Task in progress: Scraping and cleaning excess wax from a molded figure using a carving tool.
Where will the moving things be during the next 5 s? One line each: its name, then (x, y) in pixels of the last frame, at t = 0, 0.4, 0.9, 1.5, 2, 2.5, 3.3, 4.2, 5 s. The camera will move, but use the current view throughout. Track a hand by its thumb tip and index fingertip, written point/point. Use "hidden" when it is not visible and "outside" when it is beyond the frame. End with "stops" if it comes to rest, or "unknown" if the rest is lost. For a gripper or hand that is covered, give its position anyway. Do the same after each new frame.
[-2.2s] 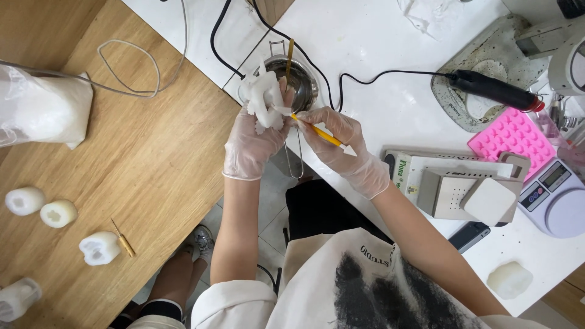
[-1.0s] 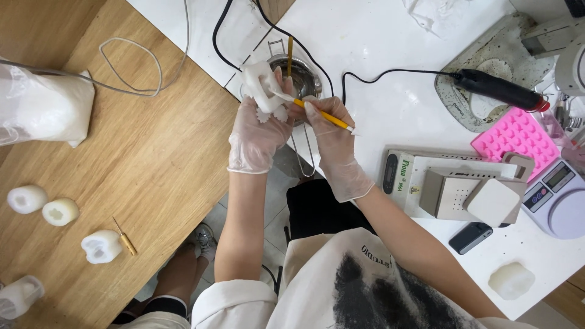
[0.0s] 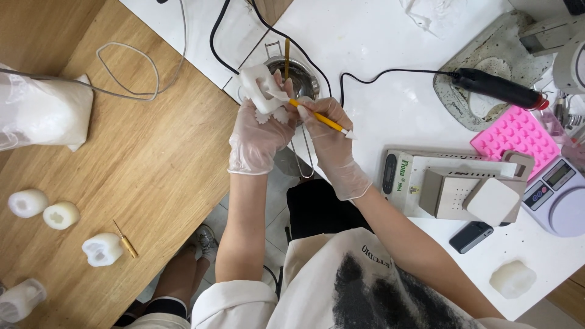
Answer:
yellow carving tool with white tips: (315, 115) (317, 112) (317, 118) (314, 110) (310, 112) (311, 105) (317, 103) (313, 100) (302, 115)
left hand: (253, 91)/(271, 77) (259, 86)/(278, 77) (256, 92)/(276, 85) (261, 85)/(280, 76) (259, 90)/(279, 76) (254, 88)/(277, 78) (249, 85)/(267, 79) (251, 72)/(268, 64) (251, 80)/(267, 71)
right hand: (305, 109)/(308, 110) (304, 108)/(308, 107) (302, 113)/(308, 112) (298, 106)/(303, 105) (297, 108)/(299, 105) (296, 98)/(300, 99) (303, 95)/(307, 95) (297, 101)/(298, 97) (289, 114)/(296, 107)

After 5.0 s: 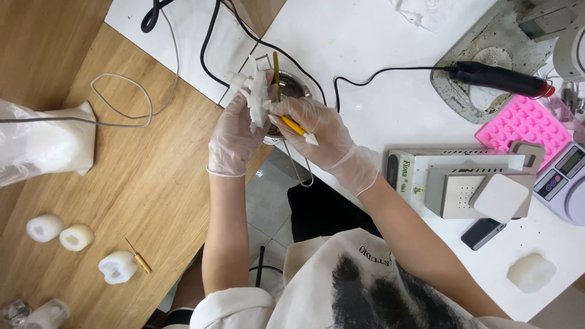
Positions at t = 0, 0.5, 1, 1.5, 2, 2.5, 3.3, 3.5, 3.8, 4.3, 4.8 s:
white translucent silicone mold: (253, 91) (254, 86) (254, 93) (267, 96) (264, 96) (259, 96) (259, 97) (258, 98) (258, 96) (257, 93) (260, 90)
yellow carving tool with white tips: (288, 122) (292, 128) (309, 127) (309, 122) (306, 113) (306, 113) (311, 104) (310, 104) (313, 95) (313, 96) (324, 87)
left hand: (239, 89)/(255, 78) (242, 85)/(253, 76) (249, 90)/(261, 75) (257, 90)/(276, 80) (260, 98)/(271, 90) (247, 100)/(263, 94) (246, 98)/(263, 98) (245, 101)/(263, 99) (243, 103)/(260, 99) (242, 99)/(260, 94) (243, 89)/(264, 82)
right hand: (275, 121)/(282, 114) (279, 127)/(286, 118) (291, 126)/(295, 118) (292, 125)/(294, 112) (287, 112)/(290, 105) (286, 108)/(289, 102) (290, 105)/(299, 103) (289, 104)/(297, 100) (290, 96)/(296, 96) (297, 92)/(301, 93) (305, 87)/(308, 86)

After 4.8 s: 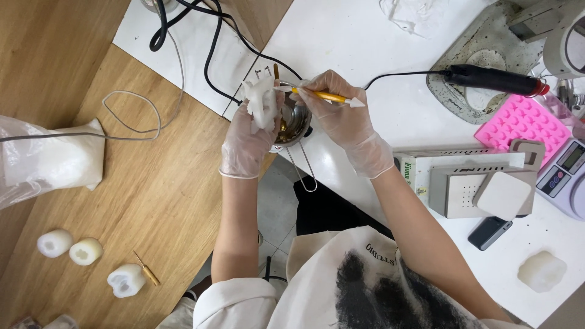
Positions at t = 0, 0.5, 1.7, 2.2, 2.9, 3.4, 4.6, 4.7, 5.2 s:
white translucent silicone mold: (261, 101) (261, 92) (274, 95) (275, 93) (280, 90) (279, 93) (281, 92) (280, 92) (275, 94)
yellow carving tool with white tips: (321, 94) (314, 117) (310, 118) (306, 123) (309, 127) (312, 124) (312, 129) stops
left hand: (245, 100)/(265, 93) (261, 84)/(252, 82) (272, 92)/(270, 83) (275, 91)/(268, 79) (282, 88)/(277, 78) (284, 91)/(276, 80) (284, 90)/(277, 81) (284, 91)/(276, 82) (262, 90)/(269, 72)
right hand: (302, 95)/(305, 95) (300, 114)/(304, 111) (298, 117)/(302, 110) (302, 126)/(305, 112) (297, 128)/(298, 121) (299, 125)/(301, 119) (299, 128)/(299, 121) (301, 134)/(301, 125) (302, 129)/(305, 121)

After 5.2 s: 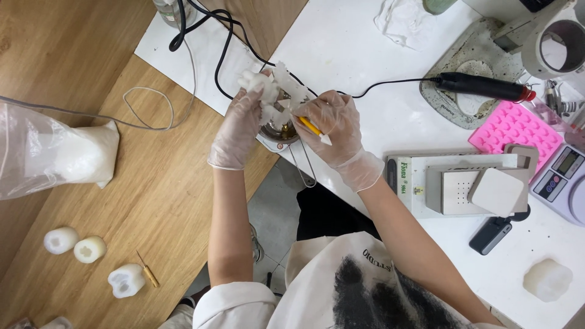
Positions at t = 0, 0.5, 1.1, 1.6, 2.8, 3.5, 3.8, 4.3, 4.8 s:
yellow carving tool with white tips: (305, 122) (297, 124) (300, 120) (306, 115) (305, 102) (304, 94) (302, 99) (302, 101) (308, 105)
left hand: (260, 86)/(268, 74) (260, 88)/(269, 72) (280, 96)/(280, 81) (272, 92)/(272, 76) (280, 89)/(256, 90) (269, 83)/(264, 81) (267, 83)/(272, 72) (266, 84)/(271, 73) (262, 90)/(264, 77)
right hand: (295, 122)/(298, 114) (288, 128)/(293, 119) (291, 122)/(295, 117) (293, 112)/(305, 112) (292, 107)/(297, 104) (292, 102)/(297, 95) (289, 108)/(295, 103) (289, 108)/(300, 103) (294, 99)/(304, 101)

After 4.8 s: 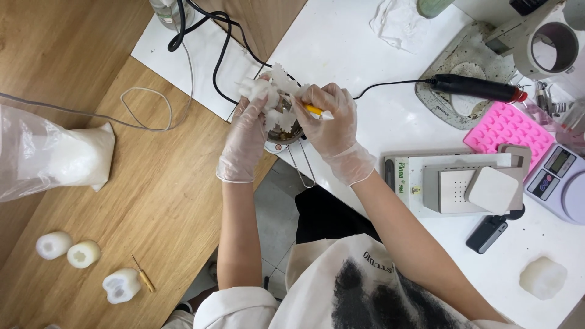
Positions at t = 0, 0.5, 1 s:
left hand: (262, 93)/(265, 79) (267, 93)/(269, 77) (275, 99)/(275, 85)
right hand: (294, 101)/(304, 103) (298, 99)/(310, 92) (292, 100)/(304, 104)

